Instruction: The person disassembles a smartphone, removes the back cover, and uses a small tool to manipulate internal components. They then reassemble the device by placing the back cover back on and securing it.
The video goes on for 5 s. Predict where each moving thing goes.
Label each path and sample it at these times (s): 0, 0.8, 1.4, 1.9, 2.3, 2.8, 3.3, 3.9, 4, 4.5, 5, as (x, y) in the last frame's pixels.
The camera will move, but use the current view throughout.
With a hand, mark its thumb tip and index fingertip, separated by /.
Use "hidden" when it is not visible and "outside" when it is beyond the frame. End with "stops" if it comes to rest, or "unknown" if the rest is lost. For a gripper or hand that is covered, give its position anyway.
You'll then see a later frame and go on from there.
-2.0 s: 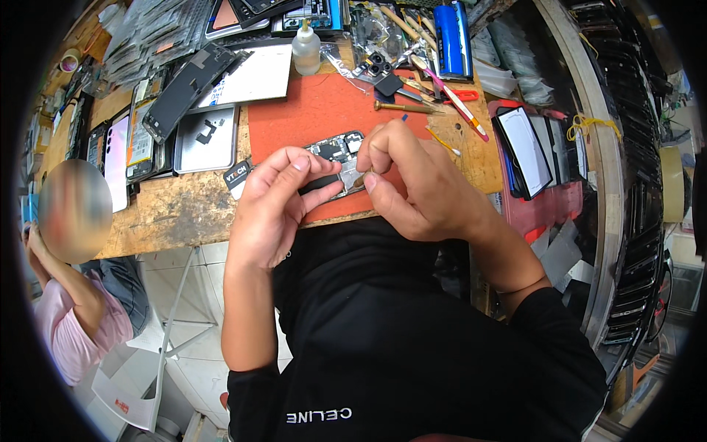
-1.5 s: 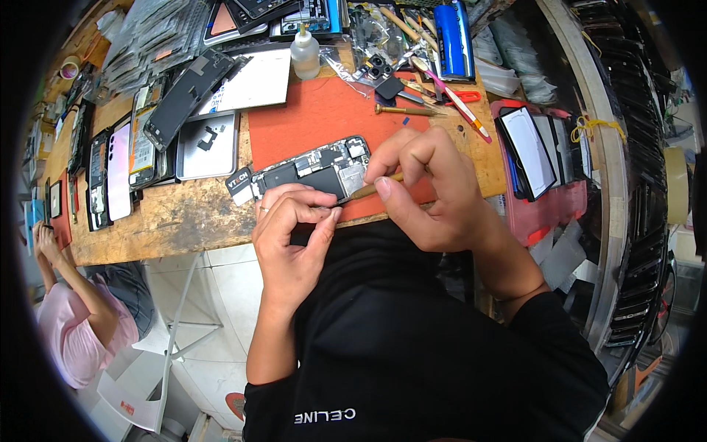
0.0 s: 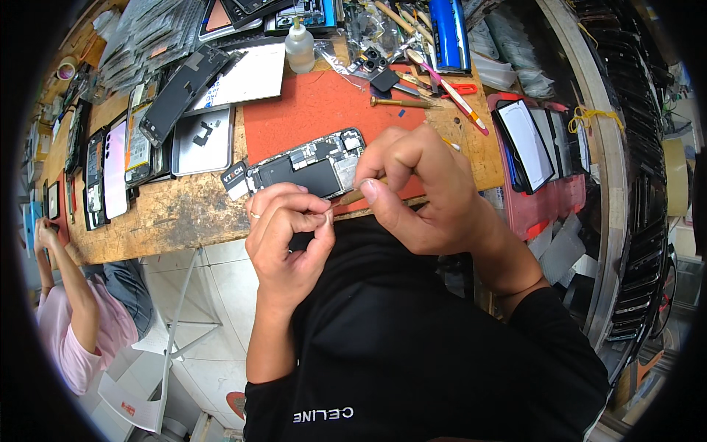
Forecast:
brass precision screwdriver: (359, 193) (358, 195) (368, 150) (356, 148) hidden hidden hidden (399, 147) (403, 146) (405, 161) (406, 165)
left hand: (328, 212)/(315, 225) (327, 212)/(316, 226) (345, 203)/(340, 199) (347, 196)/(341, 193) (345, 194)/(343, 190) (347, 195)/(343, 194) (346, 191)/(342, 189) (322, 189)/(315, 194) (327, 188)/(323, 189) (341, 197)/(334, 196) (342, 200)/(338, 197)
right hand: (364, 185)/(392, 182) (364, 189)/(379, 177) (376, 145)/(384, 135) (361, 150)/(365, 131) (345, 159)/(339, 145) (339, 145)/(338, 123) (351, 147)/(323, 115) (385, 148)/(394, 109) (390, 147)/(399, 109) (396, 157)/(405, 116) (399, 157)/(409, 116)

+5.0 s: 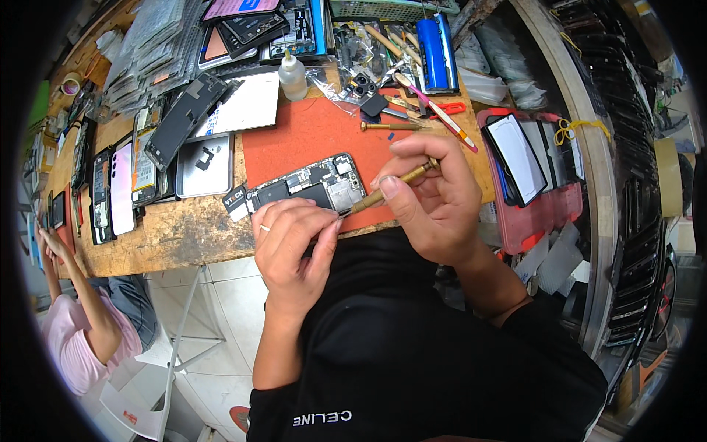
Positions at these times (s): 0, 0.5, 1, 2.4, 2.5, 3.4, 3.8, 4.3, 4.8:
brass precision screwdriver: (391, 188) (387, 191) (385, 192) (353, 161) (352, 161) hidden hidden hidden (342, 179)
left hand: (336, 221)/(331, 219) (333, 224)/(330, 224) (332, 227)/(330, 227) (332, 218)/(329, 213) (332, 218)/(329, 213) (287, 210)/(287, 217) (300, 207)/(294, 210) (305, 208)/(298, 209) (310, 211)/(304, 210)
right hand: (385, 180)/(393, 142) (378, 188)/(387, 148) (377, 191)/(383, 153) (340, 170)/(336, 144) (341, 171)/(337, 145) (322, 171)/(291, 129) (318, 175)/(294, 138) (323, 178)/(294, 139) (343, 183)/(329, 122)

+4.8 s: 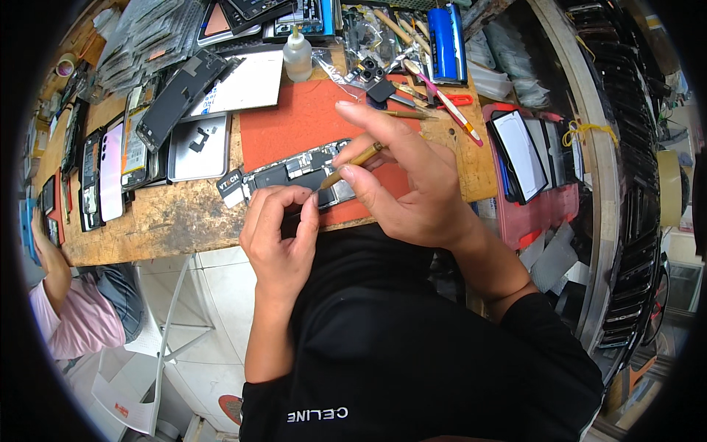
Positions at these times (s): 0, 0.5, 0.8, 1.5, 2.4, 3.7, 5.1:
brass precision screwdriver: (349, 166) (347, 173) (348, 177) (351, 185) (319, 211) (331, 203) (413, 144)
left hand: (309, 198)/(303, 197) (312, 200)/(304, 200) (310, 201)/(303, 202) (324, 212)/(309, 182) (323, 212)/(310, 180) (325, 216)/(310, 185) (332, 224)/(338, 191)

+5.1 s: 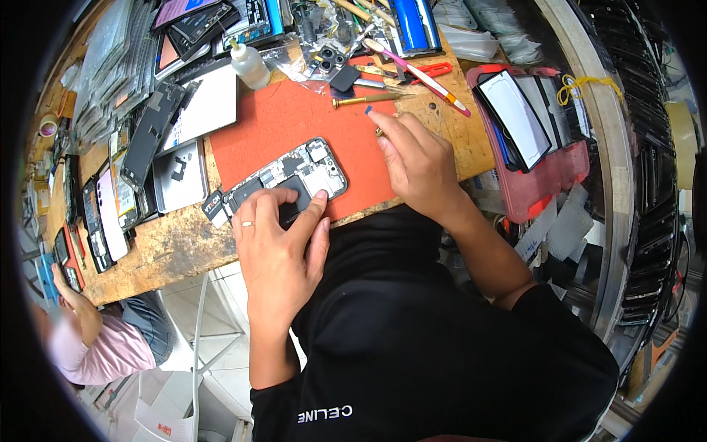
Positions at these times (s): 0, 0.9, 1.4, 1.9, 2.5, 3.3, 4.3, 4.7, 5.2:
brass precision screwdriver: (380, 133) (378, 139) (383, 144) (377, 106) stops
black phone screen panel: (152, 134) (152, 134) (152, 134) (156, 136) (155, 143) (328, 166) (356, 210) (351, 205) (327, 163)
left hand: (319, 225)/(318, 192) (337, 215)/(337, 187) (312, 205)/(296, 182) (160, 175)/(117, 143) (172, 202)/(92, 181) (265, 214)/(246, 188) (317, 231)/(315, 238) (316, 223)/(308, 240) (249, 188)/(236, 175)
right hand: (383, 144)/(375, 116) (380, 151)/(373, 126) (383, 154)/(379, 132) (384, 147)/(378, 118) (389, 145)/(383, 134) (394, 151)/(371, 139) (375, 195)/(365, 182) (374, 188)/(364, 173) (388, 166)/(380, 144)

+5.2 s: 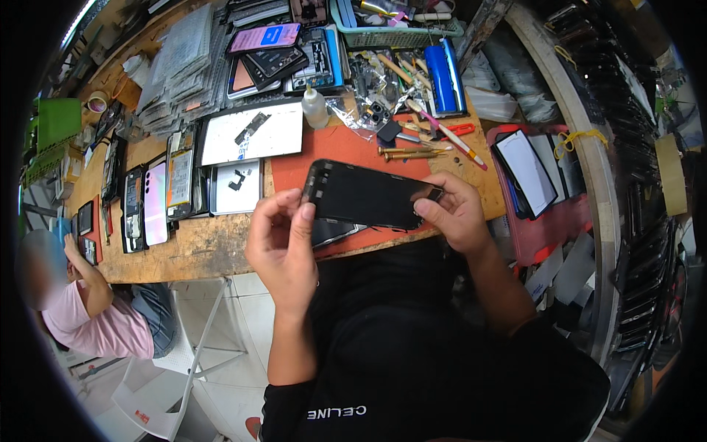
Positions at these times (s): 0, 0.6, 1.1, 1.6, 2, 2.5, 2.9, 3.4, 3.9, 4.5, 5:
opened smartphone body: (337, 230) (337, 230) (341, 219) (368, 225) stops
black phone screen panel: (370, 197) (350, 195) (381, 167) (371, 187) (354, 195) stops
left hand: (306, 206)/(297, 194) (281, 209)/(278, 198) (319, 252)/(301, 201) (336, 245)/(329, 233) (347, 234)/(355, 215) (345, 236)/(355, 216) (349, 235)/(356, 215) (342, 239)/(360, 216) (333, 238)/(354, 211) (371, 230)/(376, 207) (376, 228)/(378, 204)
right hand: (418, 206)/(413, 187) (402, 192)/(387, 190) (428, 177)/(412, 163) (417, 188)/(409, 178) (392, 193)/(385, 187) (394, 195)/(388, 189) (394, 198)/(387, 191) (393, 194)/(387, 186) (392, 191)/(385, 180) (390, 196)/(388, 187) (392, 197)/(388, 189)

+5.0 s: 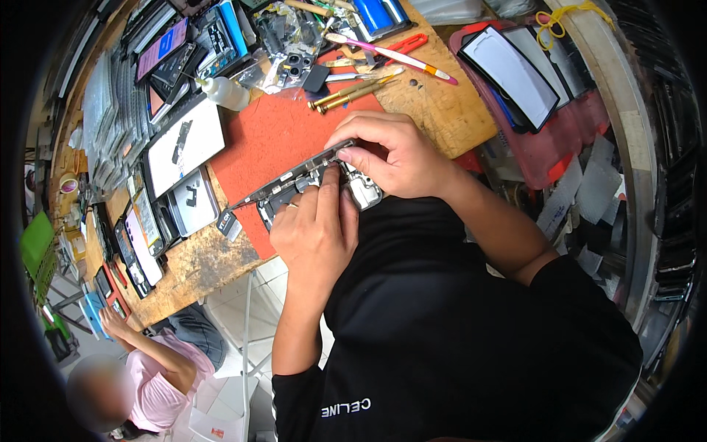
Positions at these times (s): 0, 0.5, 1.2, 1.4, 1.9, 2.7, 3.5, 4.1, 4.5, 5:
left hand: (342, 192)/(333, 166) (341, 190)/(332, 166) (340, 197)/(334, 176) (333, 234)/(333, 219) (308, 215)/(305, 197) (316, 218)/(304, 192) (343, 229)/(342, 228) (345, 227)/(344, 228) (353, 227)/(351, 229) (342, 219)/(339, 216)
right hand: (343, 154)/(334, 147) (343, 146)/(336, 141) (341, 145)/(336, 133) (344, 144)/(339, 135) (342, 146)/(341, 134) (341, 143)/(340, 137) (341, 141)/(337, 138) (346, 149)/(336, 140) stops

